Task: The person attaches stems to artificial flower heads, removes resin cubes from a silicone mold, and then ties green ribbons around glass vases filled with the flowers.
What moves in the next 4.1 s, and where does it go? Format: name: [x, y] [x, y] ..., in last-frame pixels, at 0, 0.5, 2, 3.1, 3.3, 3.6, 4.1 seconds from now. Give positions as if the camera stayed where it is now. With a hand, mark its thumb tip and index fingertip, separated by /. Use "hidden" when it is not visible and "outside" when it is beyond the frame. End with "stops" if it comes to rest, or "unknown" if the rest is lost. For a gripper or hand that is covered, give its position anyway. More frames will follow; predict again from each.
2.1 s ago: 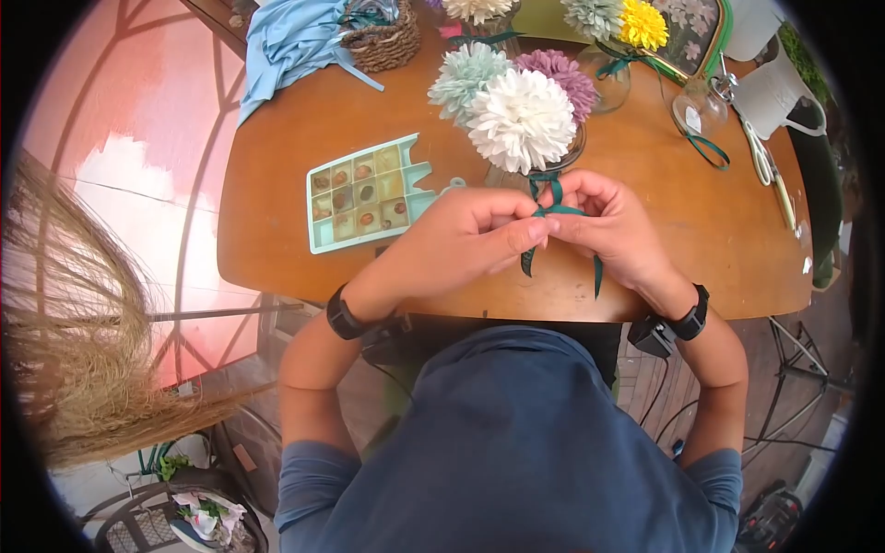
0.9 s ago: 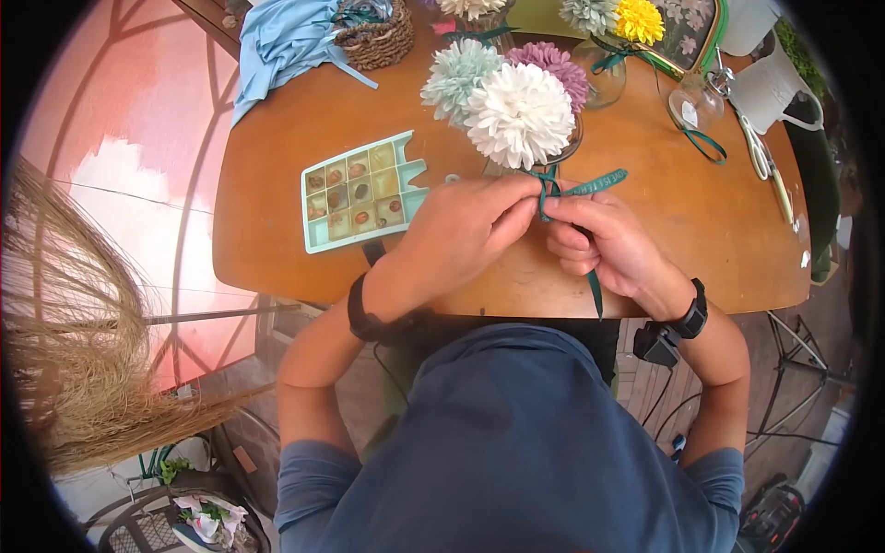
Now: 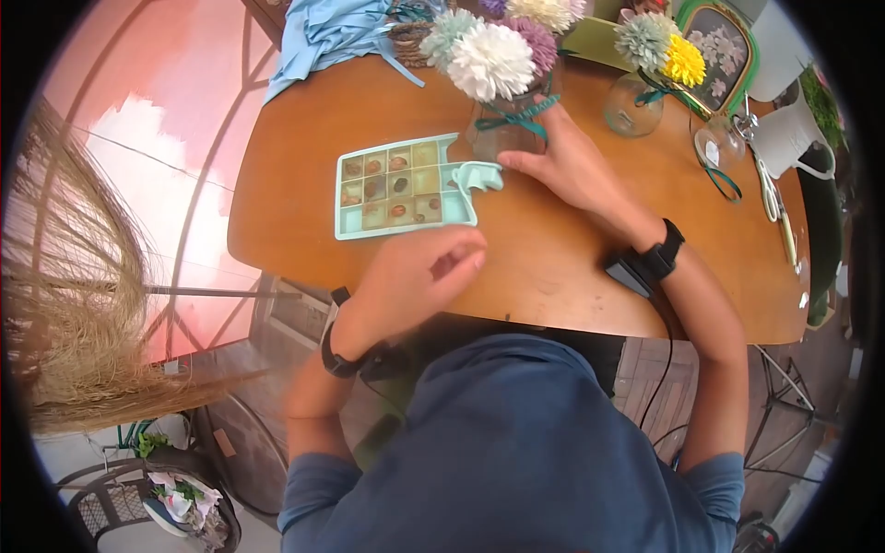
glass vase with white, mint and mauve flowers: [505, 104] [439, 62] stops
green chair: hidden hidden [397, 385] [390, 435] [389, 447] [392, 418] [511, 371]
left hand: [476, 260]/[475, 247] [463, 347]/[467, 335] [387, 352]/[385, 350] [392, 351]/[387, 345] [394, 359]/[389, 351] [408, 363]/[403, 351] [413, 348]/[416, 334]
right hand: [508, 155]/[530, 112] [441, 105]/[462, 74] [614, 386]/[597, 390] [601, 376]/[590, 386] [603, 377]/[594, 388] [589, 388]/[586, 397] [604, 412]/[608, 399]

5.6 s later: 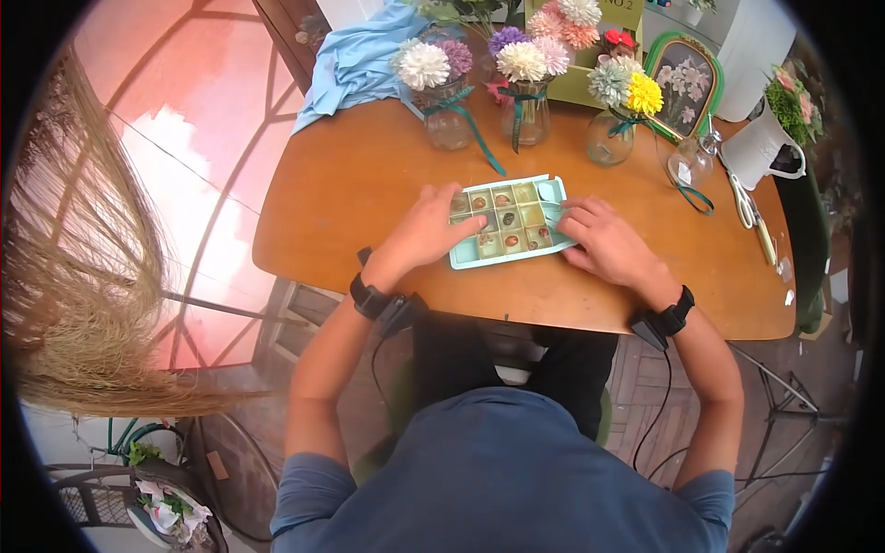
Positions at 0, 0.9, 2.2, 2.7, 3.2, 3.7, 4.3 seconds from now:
mint silicone mold: [509, 221] [555, 216] [551, 219] [544, 219] stops
left hand: [481, 220]/[458, 195] [529, 184]/[522, 167] [539, 187]/[530, 174] [533, 191]/[529, 171] [540, 188]/[534, 178] [543, 188]/[536, 176] [548, 188]/[542, 174]
right hand: [571, 251]/[567, 231] [594, 194]/[603, 176] [582, 190]/[585, 186] [574, 192]/[575, 180] [573, 189]/[570, 181] [571, 189]/[575, 182] [565, 187]/[571, 177]

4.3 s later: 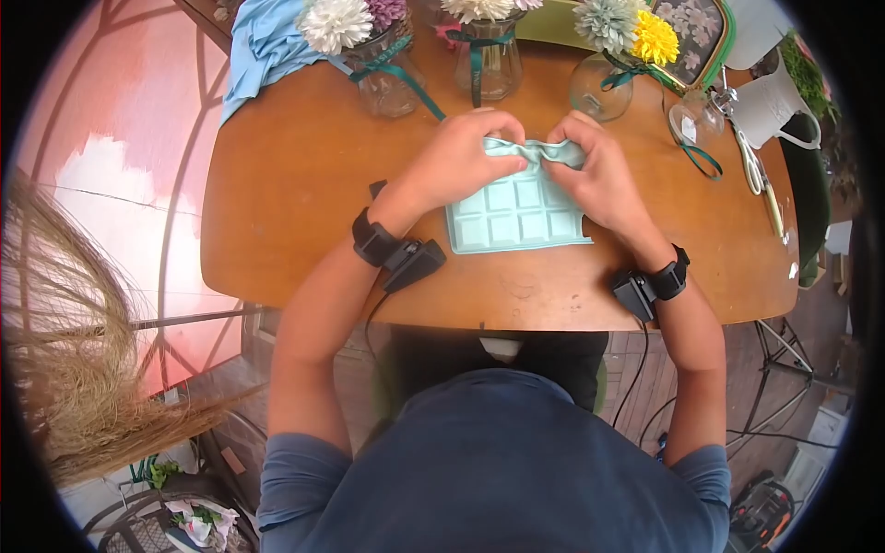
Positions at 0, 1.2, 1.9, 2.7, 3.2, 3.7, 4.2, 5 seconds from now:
mint silicone mold: [519, 196] [517, 170] [523, 170] [549, 137] [531, 165] [526, 169] [527, 160] [523, 153]
left hand: [525, 165]/[516, 145] [502, 173]/[495, 125] [518, 163]/[499, 125] [507, 132]/[500, 110] [496, 192]/[482, 175] [488, 196]/[480, 167] [484, 204]/[480, 166] [478, 185]/[457, 157]
right hand: [548, 161]/[556, 146] [549, 169]/[542, 138] [550, 163]/[540, 133] [596, 139]/[587, 102] [575, 188]/[562, 139] [565, 196]/[554, 155] [572, 192]/[560, 146] [564, 185]/[558, 151]

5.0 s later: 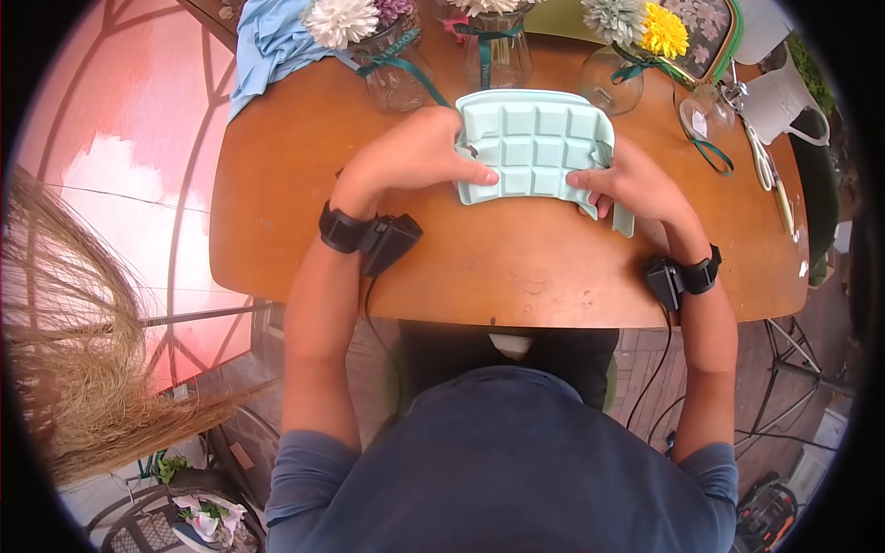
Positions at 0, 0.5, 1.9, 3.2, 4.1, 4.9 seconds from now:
mint silicone mold: [534, 147] [544, 139] [548, 121] [547, 120] [543, 122] [544, 115]
left hand: [489, 178]/[467, 150] [505, 170]/[497, 148] [524, 154]/[509, 105] [519, 146]/[500, 101] [512, 137]/[496, 103] [530, 143]/[476, 86]
right hand: [575, 178]/[569, 144] [585, 168]/[576, 120] [583, 158]/[572, 122] [583, 154]/[572, 124] [575, 160]/[557, 129] [567, 159]/[556, 123]

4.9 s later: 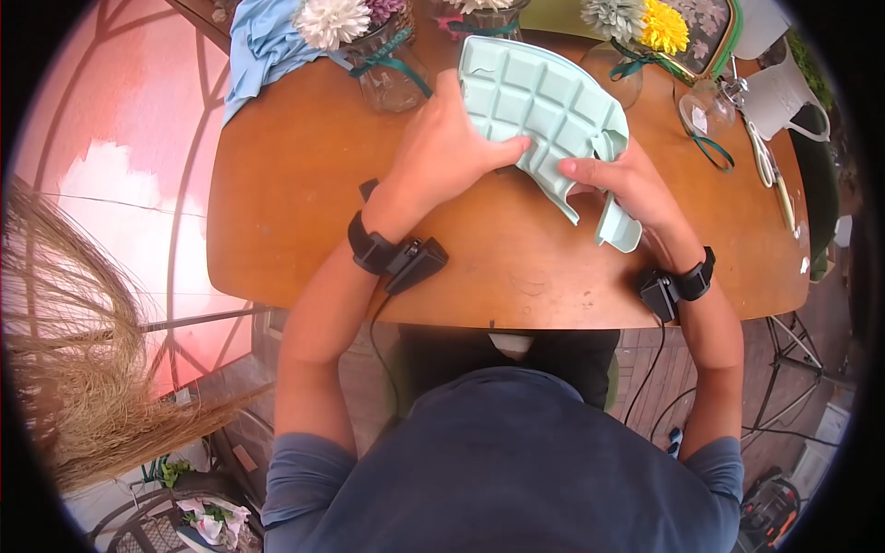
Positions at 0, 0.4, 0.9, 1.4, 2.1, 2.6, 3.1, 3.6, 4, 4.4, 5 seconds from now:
mint silicone mold: [542, 113] [563, 101] [557, 105] [555, 102] [499, 198] [331, 186] [288, 196] stops
green ribbon: [635, 65] [635, 65] [635, 65] [635, 65] [635, 65] [635, 65] [635, 65] [635, 65] [635, 65] [640, 64] [666, 66]
amber resin cube: hidden [564, 218] [564, 218] [564, 218] [564, 218] [564, 218] [546, 208] [534, 193] stops
amber resin cube: hidden hidden hidden hidden [461, 247] [461, 247] [461, 247] [486, 184] [483, 175] [483, 175] hidden
left hand: [528, 143]/[471, 85] [503, 121]/[496, 88] [508, 125]/[501, 93] [493, 108]/[489, 81] [429, 260]/[430, 231] [284, 280]/[272, 278] [374, 262]/[347, 224] [482, 170]/[469, 137] [509, 130]/[501, 114] [508, 131]/[501, 121] [627, 92]/[595, 42]
right hand: [566, 160]/[554, 121] [618, 127]/[592, 92] [613, 127]/[589, 101] [620, 127]/[596, 92] [566, 244]/[553, 217] [563, 211]/[549, 165] [555, 231]/[544, 201] [572, 154]/[570, 140] [613, 94]/[601, 99] [679, 68]/[676, 71] [701, 69]/[689, 62]

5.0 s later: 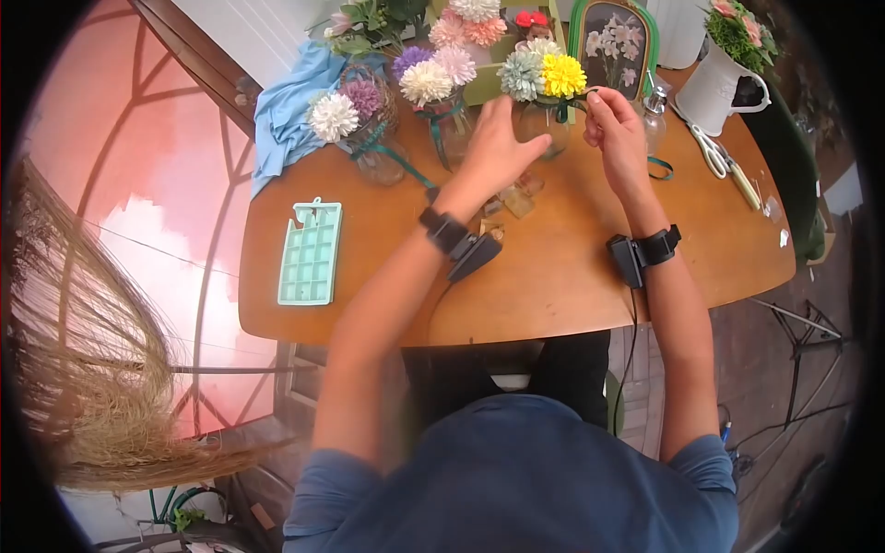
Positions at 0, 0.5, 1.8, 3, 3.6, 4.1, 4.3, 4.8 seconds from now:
green ribbon: [567, 105] [619, 114] [691, 196] [596, 194] stops
green ribbon: [434, 120] [434, 120] [434, 120] [452, 130] [438, 124] [537, 177] [660, 200] [728, 203]
left hand: [542, 136]/[515, 105] [568, 126]/[546, 97] [565, 127]/[545, 107] [461, 120]/[419, 98] [455, 127]/[419, 98] [464, 129]/[429, 107] [463, 129]/[429, 108] [456, 141]/[422, 115]
right hand: [594, 95]/[586, 93] [723, 133]/[713, 122] [835, 218]/[831, 222] [453, 123]/[446, 129] [440, 127]/[438, 123] [644, 194]/[635, 194] [743, 191]/[735, 188] [822, 150]/[811, 136]

